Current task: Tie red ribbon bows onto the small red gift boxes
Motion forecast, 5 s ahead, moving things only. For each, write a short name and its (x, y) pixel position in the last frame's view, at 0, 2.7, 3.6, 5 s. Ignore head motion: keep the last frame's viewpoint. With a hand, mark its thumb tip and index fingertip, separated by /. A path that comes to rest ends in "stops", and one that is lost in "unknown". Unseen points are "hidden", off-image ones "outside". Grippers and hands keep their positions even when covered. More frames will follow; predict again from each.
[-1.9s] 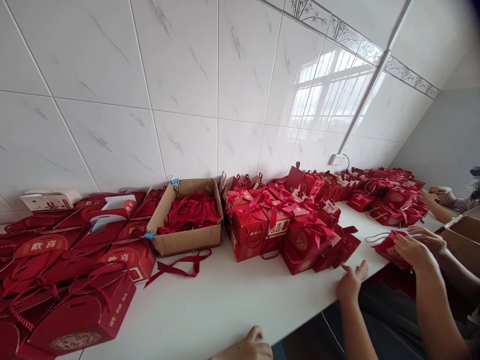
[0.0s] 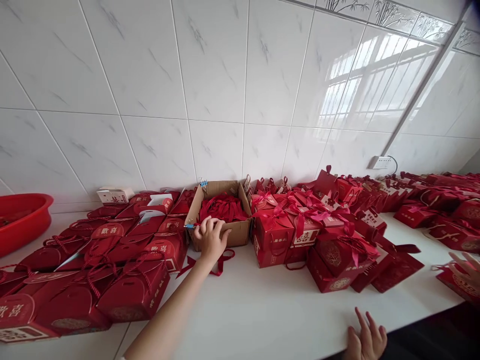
small red gift box with cord handles: (135, 290) (135, 290) (173, 326) (216, 286)
red satin ribbon: (214, 267) outside (269, 351) (256, 291)
left hand: (227, 229)/(225, 226) outside (164, 353)/(153, 321) (189, 281)/(196, 250)
right hand: (352, 327)/(359, 307) (261, 273)/(259, 272) (253, 284)/(256, 286) (247, 271)/(239, 281)

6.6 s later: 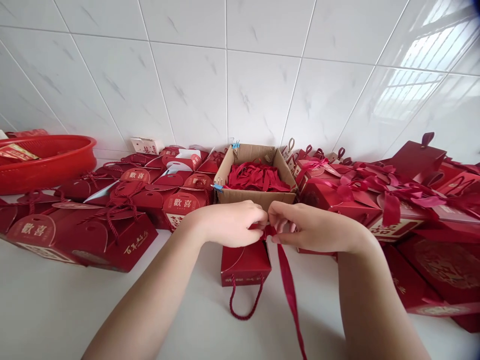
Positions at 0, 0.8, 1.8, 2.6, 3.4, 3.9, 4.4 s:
small red gift box with cord handles: (245, 260) (245, 260) hidden (249, 255) (229, 247) stops
red satin ribbon: (283, 262) (268, 242) (272, 279) (274, 271) (255, 240) (226, 229) (224, 230)
left hand: (261, 231)/(257, 238) (248, 212)/(234, 222) unknown
right hand: (279, 236)/(277, 231) (278, 206)/(279, 218) (258, 217)/(269, 232) (245, 225)/(253, 236) (271, 271)/(298, 261) (269, 243)/(277, 239) (252, 227)/(271, 240)

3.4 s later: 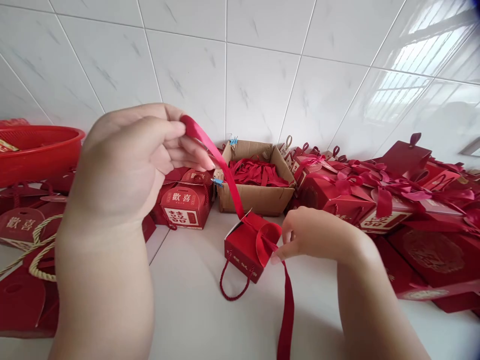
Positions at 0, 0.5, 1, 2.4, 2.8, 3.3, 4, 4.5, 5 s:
red satin ribbon: (259, 230) (227, 222) (226, 223) (229, 217) (229, 219) (232, 221) (230, 222) (229, 221) (227, 220)
right hand: (272, 262)/(297, 252) (269, 236)/(277, 231) (253, 220)/(271, 233) (253, 224)/(256, 222) (258, 230)/(257, 231) (271, 227)/(259, 226) (261, 233)/(274, 228) (265, 195)/(277, 212) (292, 167)/(283, 182)

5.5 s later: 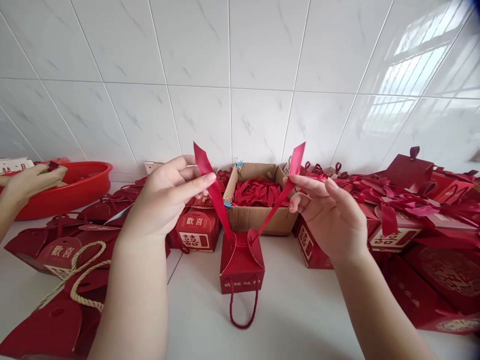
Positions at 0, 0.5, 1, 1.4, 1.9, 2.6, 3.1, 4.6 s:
red satin ribbon: (240, 241) (256, 239) (288, 269) (288, 270) (293, 269) (289, 265) (281, 263) (279, 262)
left hand: (217, 178)/(216, 169) (241, 165)/(239, 170) (256, 189)/(253, 192) (263, 181)/(264, 180) (270, 178)/(271, 179) (263, 175)/(267, 169) (255, 174)/(261, 170) (264, 173)/(263, 165)
right hand: (326, 180)/(294, 182) (326, 185)/(311, 172) (347, 188)/(346, 181) (346, 195)/(346, 181) (353, 194)/(350, 173) (344, 195)/(335, 173) (339, 194)/(336, 170) (334, 193)/(329, 173)

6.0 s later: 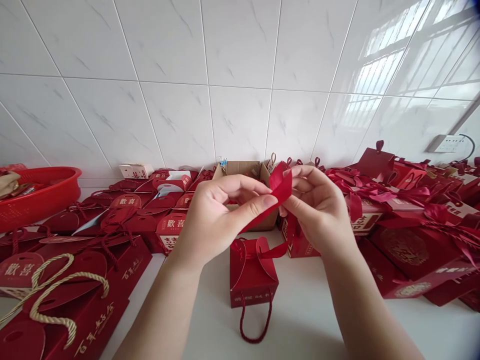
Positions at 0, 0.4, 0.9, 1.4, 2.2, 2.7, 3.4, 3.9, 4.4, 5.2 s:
red satin ribbon: (270, 205) (270, 201) (267, 197) (268, 199) (258, 210) (259, 210) (253, 198) (252, 233) (252, 261) (256, 259)
left hand: (276, 198)/(273, 197) (277, 198)/(264, 194) (267, 194)/(260, 189) (269, 192)/(268, 194) (255, 211)/(260, 214) (258, 210)/(251, 222) (243, 208)/(239, 194) (185, 242)/(183, 231) (180, 271)/(161, 285) (242, 263)/(242, 252)
right hand: (281, 193)/(289, 180) (271, 205)/(267, 204) (272, 196)/(265, 204) (277, 191)/(270, 210) (269, 210)/(265, 217) (271, 214)/(259, 217) (284, 190)/(285, 203) (321, 229)/(340, 249) (339, 269)/(344, 277) (265, 242)/(275, 256)

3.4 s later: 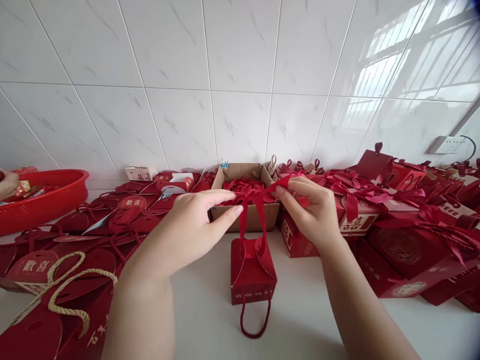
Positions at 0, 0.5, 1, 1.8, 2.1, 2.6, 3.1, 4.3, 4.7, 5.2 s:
small red gift box with cord handles: (253, 271) (253, 271) (253, 271) (254, 270) (254, 271) (251, 275) (254, 287) (255, 283) (258, 283) (259, 292)
red satin ribbon: (252, 198) (252, 231) (252, 259) (255, 257) (252, 257) (254, 264) (257, 269) (254, 269) (270, 263) (270, 265)
left hand: (242, 207)/(239, 195) (189, 240)/(186, 229) (184, 266)/(166, 280) (242, 261)/(242, 249) (244, 260)/(236, 247) (247, 262)/(244, 245) (248, 260)/(244, 257) (244, 261)/(235, 247) (246, 255)/(237, 247) (267, 248)/(261, 256)
right hand: (281, 191)/(282, 203) (317, 228)/(335, 247) (335, 267)/(340, 274) (264, 240)/(274, 254) (263, 247)/(280, 261) (262, 256)/(281, 270) (265, 254)/(289, 267) (269, 262)/(295, 269) (281, 265)/(275, 264) (274, 263)/(262, 247)

